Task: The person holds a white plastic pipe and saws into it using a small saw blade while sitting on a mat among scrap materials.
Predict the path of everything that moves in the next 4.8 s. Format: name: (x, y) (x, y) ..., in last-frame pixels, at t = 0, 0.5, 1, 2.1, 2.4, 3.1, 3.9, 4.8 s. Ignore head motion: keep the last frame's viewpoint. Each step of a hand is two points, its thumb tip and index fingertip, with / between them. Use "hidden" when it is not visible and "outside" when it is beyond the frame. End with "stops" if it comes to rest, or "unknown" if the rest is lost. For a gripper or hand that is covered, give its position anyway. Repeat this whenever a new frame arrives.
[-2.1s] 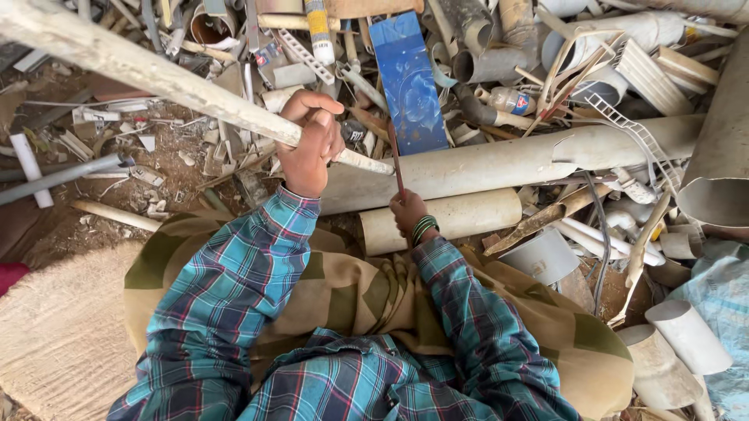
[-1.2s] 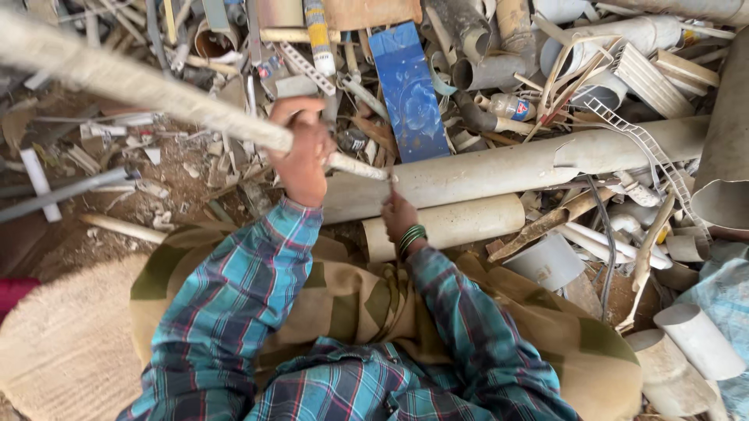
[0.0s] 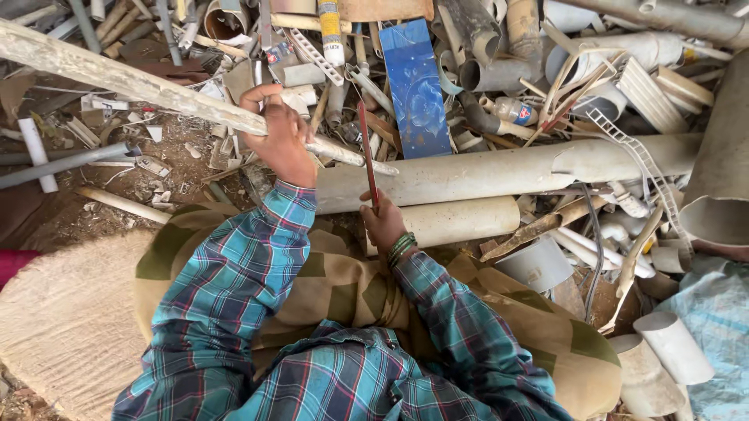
long dirty white plastic pipe: (187, 102) (158, 126) (198, 132) (210, 120) (215, 132) (217, 131) (214, 135) (218, 139)
reddish saw blade: (369, 161) (390, 186) (374, 179) (392, 183) (370, 178) (373, 178) (390, 178) (365, 169)
left hand: (279, 97)/(281, 93) (305, 120)/(304, 110) (286, 111)/(291, 104) (279, 100)/(282, 97) (291, 109)/(296, 107) (302, 109)/(307, 109) (328, 125)/(336, 126) (330, 125)/(337, 126)
right hand: (362, 206)/(362, 198) (384, 210)/(380, 210) (378, 205)/(375, 201) (384, 197)/(380, 203) (367, 198)/(365, 196) (371, 197)/(366, 197) (383, 194)/(378, 197) (370, 193)/(366, 189)

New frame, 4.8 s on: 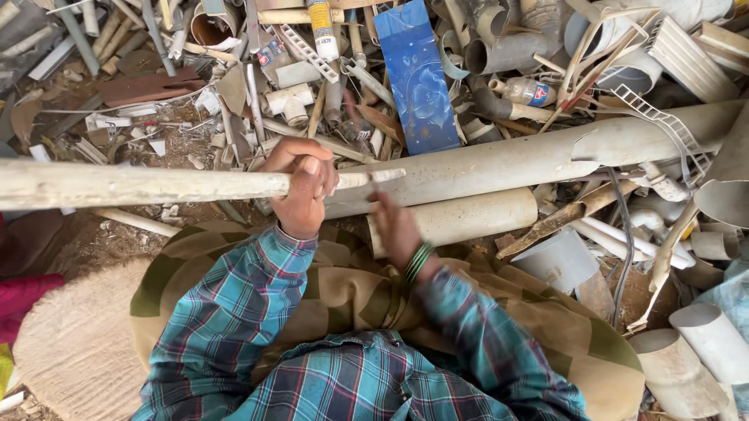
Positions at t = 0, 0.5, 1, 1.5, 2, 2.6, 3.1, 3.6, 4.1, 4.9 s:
long dirty white plastic pipe: (199, 186) (201, 182) (193, 173) (204, 161) (196, 163) (193, 155) (187, 147) (182, 161) (190, 144) (202, 145)
reddish saw blade: (371, 178) (369, 189) (396, 176) (383, 186) (364, 168) (394, 180) (389, 174) (385, 174) (367, 182) (351, 166)
left hand: (312, 157)/(321, 155) (282, 147)/(291, 142) (281, 140)/(288, 136) (267, 129)/(273, 126) (267, 132)/(274, 126) (255, 121)/(263, 116) (245, 119)/(249, 110) (291, 127)/(297, 123) (285, 124)/(291, 120) (258, 118)/(263, 113)
right hand: (377, 203)/(373, 199) (373, 214)/(373, 208) (386, 201)/(383, 204) (379, 203)/(375, 206) (373, 206)/(370, 202) (383, 200)/(381, 206) (381, 197)/(381, 198) (378, 199)/(378, 203) (378, 207)/(377, 189) (368, 216)/(366, 212)

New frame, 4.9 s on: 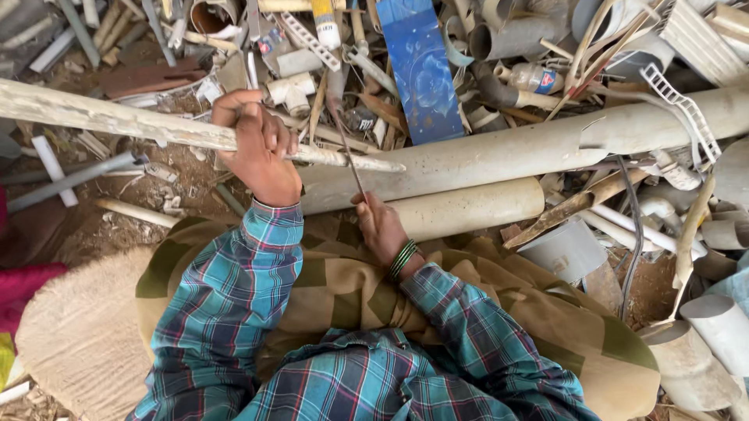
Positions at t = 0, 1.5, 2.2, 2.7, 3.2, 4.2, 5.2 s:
long dirty white plastic pipe: (193, 133) (185, 119) (178, 115) (181, 127) (182, 131) (176, 116) (183, 121)
reddish saw blade: (350, 158) (380, 173) (395, 161) (382, 171) (350, 171) (393, 167) (359, 149)
left hand: (250, 106)/(255, 100) (231, 94)/(230, 86) (233, 91)/(231, 84) (250, 99)/(251, 92) (255, 104)/(255, 100) (273, 101)/(254, 90) (252, 97)/(243, 90)
right hand: (367, 208)/(365, 204) (376, 192)/(371, 194) (388, 191)/(387, 196) (377, 195)/(370, 199) (357, 207)/(356, 200) (382, 192)/(379, 195) (371, 200)/(366, 198)

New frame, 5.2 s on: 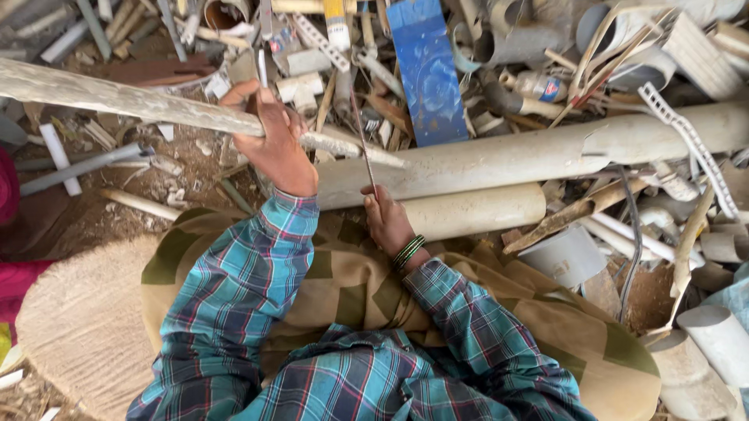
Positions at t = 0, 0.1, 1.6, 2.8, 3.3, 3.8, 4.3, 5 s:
long dirty white plastic pipe: (199, 113) (196, 109) (191, 101) (185, 96) (189, 108) (181, 96) (186, 91) (193, 91)
reddish saw blade: (365, 150) (391, 173) (393, 169) (406, 167) (389, 151) (402, 167) (407, 161) (376, 141)
left hand: (267, 92)/(258, 86) (266, 93)/(258, 86) (267, 84)/(260, 78) (265, 91)/(255, 82) (267, 89)/(265, 81) (283, 88)/(288, 86) (298, 93)/(307, 99) (307, 105)/(318, 114)
right hand: (375, 200)/(370, 198) (386, 195)/(382, 195) (389, 191)/(386, 192) (397, 192)/(391, 195) (391, 188)/(386, 189) (396, 188)/(389, 190) (396, 190)/(390, 192) (391, 190)/(382, 190)

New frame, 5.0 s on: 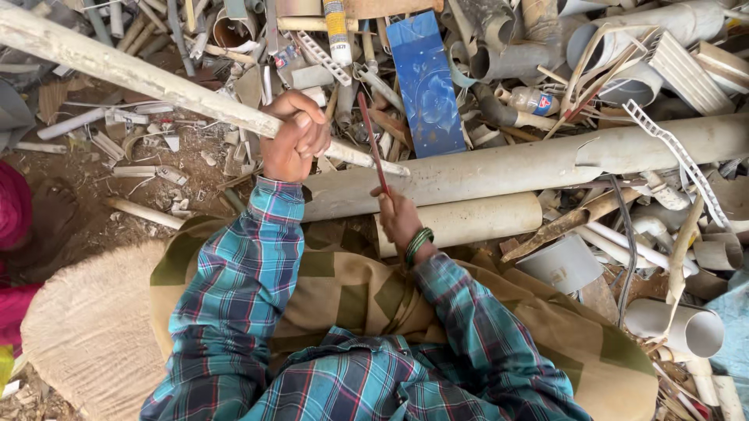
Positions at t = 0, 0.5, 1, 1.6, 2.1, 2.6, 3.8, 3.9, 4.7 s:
reddish saw blade: (374, 150) (402, 169) (360, 143) (366, 163) (402, 182) (383, 169) (402, 175) (380, 172) (399, 193)
left hand: (305, 112)/(315, 120) (310, 116)/(322, 123) (311, 117)/(323, 121) (298, 97)/(308, 104) (306, 105)/(315, 109) (298, 94)/(306, 98) (291, 91)/(300, 92) (299, 95)/(308, 96) (305, 99)/(315, 97)
right hand: (389, 197)/(380, 197) (393, 194)/(385, 197) (383, 197)/(373, 194) (378, 198)/(372, 192) (390, 198)/(385, 197) (375, 203)/(368, 201) (383, 197)/(372, 200) stops

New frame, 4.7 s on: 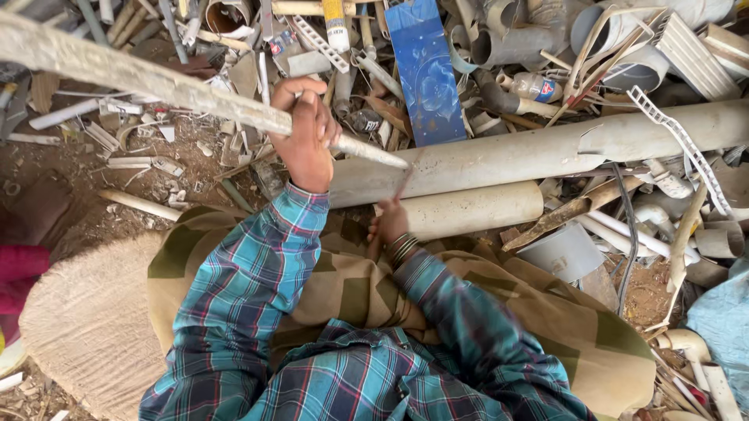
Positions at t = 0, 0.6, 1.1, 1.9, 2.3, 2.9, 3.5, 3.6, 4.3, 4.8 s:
long dirty white plastic pipe: (205, 97) (207, 92) (206, 98) (212, 83) (210, 85) (218, 88) (218, 86) (219, 83) (214, 71) (211, 67)
reddish saw blade: (401, 187) (378, 182) (402, 186) (378, 152) (412, 175) (384, 153) (393, 166) (389, 176) (407, 193) (422, 202)
left hand: (309, 92)/(319, 90) (310, 95)/(321, 93) (311, 94)/(322, 94) (334, 106)/(347, 111) (340, 112)/(353, 118) (335, 116)/(350, 119) (341, 115)/(353, 119) (338, 113)/(351, 117) (344, 106)/(355, 111) (348, 103)/(358, 108)
right hand: (386, 195)/(379, 193) (383, 198)/(372, 195) (385, 196)/(376, 197) (378, 199)/(373, 192) (392, 194)/(381, 192) (385, 191)/(375, 190) (382, 200)/(372, 197) (381, 200)/(378, 192) (387, 212)/(377, 222) (401, 215)/(387, 215)

